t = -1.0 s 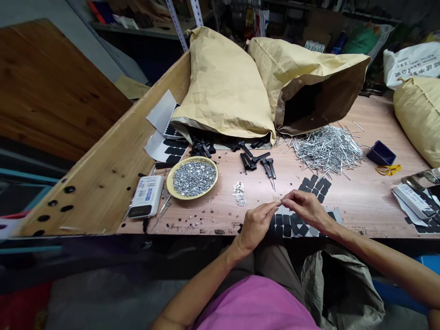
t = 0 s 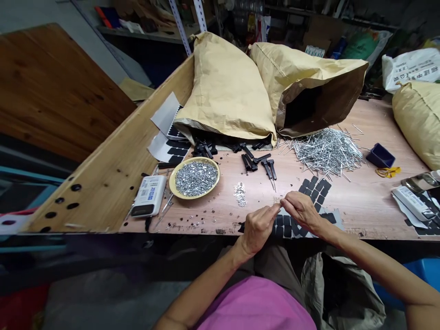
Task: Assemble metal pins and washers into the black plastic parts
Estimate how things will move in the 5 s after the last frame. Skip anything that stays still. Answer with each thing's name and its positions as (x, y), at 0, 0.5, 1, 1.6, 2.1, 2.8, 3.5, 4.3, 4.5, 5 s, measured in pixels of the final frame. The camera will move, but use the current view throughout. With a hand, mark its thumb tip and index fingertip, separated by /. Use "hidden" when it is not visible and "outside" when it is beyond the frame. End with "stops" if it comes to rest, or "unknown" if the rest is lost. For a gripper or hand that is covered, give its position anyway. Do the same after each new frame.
black plastic parts with metal pins: hidden hidden (239, 226) (228, 225) (221, 224) hidden hidden hidden hidden hidden
left hand: (276, 210)/(281, 205) (285, 214)/(288, 224) (275, 211)/(280, 209) (263, 202)/(268, 201) (250, 199)/(255, 194) (253, 197)/(259, 199) (232, 194)/(237, 195) (248, 197)/(255, 195) (250, 198)/(257, 196) (255, 209)/(262, 205)
right hand: (281, 199)/(287, 211) (285, 215)/(289, 220) (279, 199)/(288, 216) (260, 193)/(266, 199) (255, 186)/(252, 194) (264, 194)/(263, 198) (244, 190)/(243, 192) (249, 191)/(254, 188) (253, 193)/(257, 191) (258, 204)/(257, 204)

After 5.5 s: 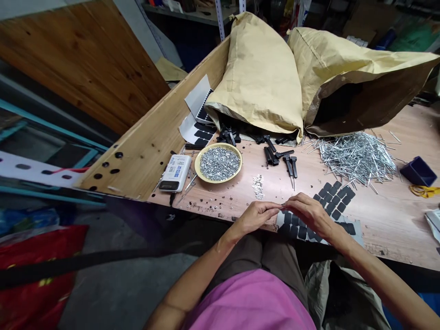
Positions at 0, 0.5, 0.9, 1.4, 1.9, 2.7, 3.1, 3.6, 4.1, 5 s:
black plastic parts with metal pins: hidden hidden (296, 218) (377, 227) hidden hidden (347, 211) (359, 218) hidden hidden
black plastic parts with metal pins: (294, 167) (294, 167) (294, 167) (294, 167) (294, 167) (294, 167) (294, 169) (305, 187) (286, 218) (238, 245)
left hand: (281, 210)/(286, 209) (284, 211)/(289, 209) (304, 200)/(302, 199) (316, 203)/(310, 194) (300, 183)/(298, 176) (298, 180)/(299, 177) (299, 177)/(293, 173) (308, 179)/(305, 184) (297, 206)/(289, 191) (256, 206)/(256, 206)
right hand: (288, 209)/(280, 209) (289, 203)/(289, 212) (303, 211)/(296, 210) (355, 201)/(351, 204) (350, 210)/(341, 209) (350, 210)/(341, 212) (342, 212)/(335, 210) (358, 217)/(352, 217) (374, 289)/(368, 281) (290, 192)/(288, 191)

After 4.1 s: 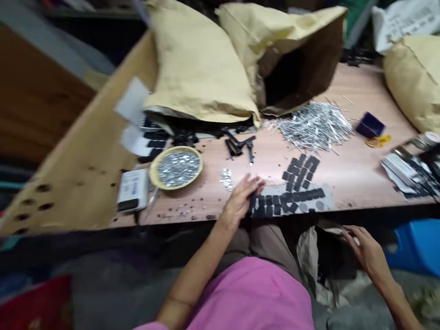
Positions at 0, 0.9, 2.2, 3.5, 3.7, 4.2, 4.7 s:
black plastic parts with metal pins: (253, 197) (206, 236) hidden hidden hidden hidden hidden
left hand: (258, 184)/(251, 171) (215, 194)/(222, 196) (240, 188)/(246, 188) (244, 188)/(250, 188) (246, 189)/(251, 187) (246, 191)/(250, 184) (247, 195)/(255, 193)
right hand: (339, 232)/(337, 227) (255, 173)/(255, 173) (244, 185)/(249, 183) (247, 185)/(252, 178) (248, 185)/(253, 180) (248, 187)/(252, 184) (249, 192)/(247, 193)

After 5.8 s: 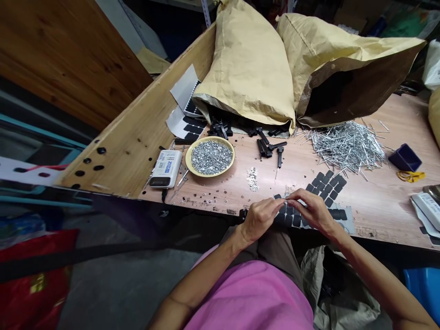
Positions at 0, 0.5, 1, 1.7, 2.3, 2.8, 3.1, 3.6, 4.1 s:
left hand: (283, 205)/(286, 204) (287, 206)/(288, 208) (286, 203)/(287, 209) (253, 207)/(252, 216) (245, 180)/(248, 186) (258, 177)/(262, 179) (267, 182)/(271, 183) (270, 188)/(275, 184) (275, 195)/(279, 195)
right hand: (289, 202)/(285, 203) (291, 206)/(287, 205) (290, 205)/(284, 206) (189, 176)/(187, 179) (257, 168)/(255, 169) (261, 171)/(263, 170) (268, 178)/(274, 174) (276, 189)/(271, 187) (279, 193)/(275, 194)

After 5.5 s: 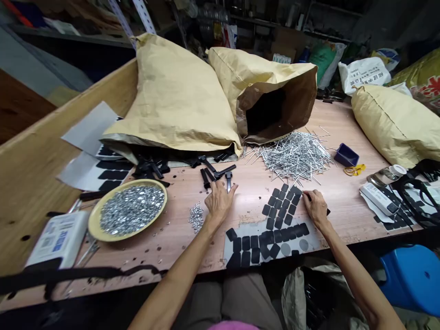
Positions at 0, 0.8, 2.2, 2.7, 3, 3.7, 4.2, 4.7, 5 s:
black plastic part with metal pin: (228, 181) (248, 209) (214, 298) (157, 296) (156, 289) hidden hidden hidden hidden
left hand: (234, 185)/(223, 183) (246, 196)/(244, 196) (225, 255)/(227, 252) (163, 243)/(172, 244) (166, 231)/(175, 232) (196, 230)/(211, 217) (209, 229)/(216, 218) (210, 242)/(224, 232) (215, 244)/(223, 237)

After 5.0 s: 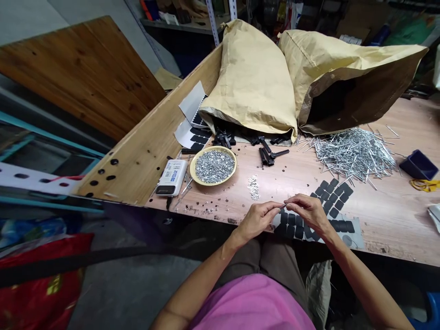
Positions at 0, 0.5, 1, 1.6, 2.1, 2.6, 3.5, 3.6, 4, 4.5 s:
black plastic part with metal pin: hidden hidden (306, 221) hidden hidden (366, 224) hidden hidden hidden hidden
long black plastic part: (280, 153) (280, 153) (280, 153) (280, 153) (280, 153) (280, 153) (280, 153) (280, 153) (279, 155) (291, 145)
small bunch of black plastic parts: (266, 158) (266, 158) (266, 158) (266, 158) (266, 158) (266, 158) (266, 158) (266, 158) (269, 158) (283, 168)
left hand: (283, 211)/(285, 208) (289, 214)/(295, 212) (314, 200)/(310, 199) (295, 169)/(294, 162) (290, 165)/(290, 159) (299, 173)/(299, 165) (291, 188)/(294, 180) (286, 186)/(290, 177) (260, 164)/(267, 153) (275, 168)/(281, 161)
right hand: (286, 205)/(282, 207) (294, 205)/(295, 214) (314, 211)/(305, 208) (358, 197)/(353, 199) (345, 209)/(337, 211) (339, 216)/(335, 221) (388, 281)/(384, 269) (364, 245)/(357, 237) (286, 155)/(277, 154) (289, 148)/(288, 148)

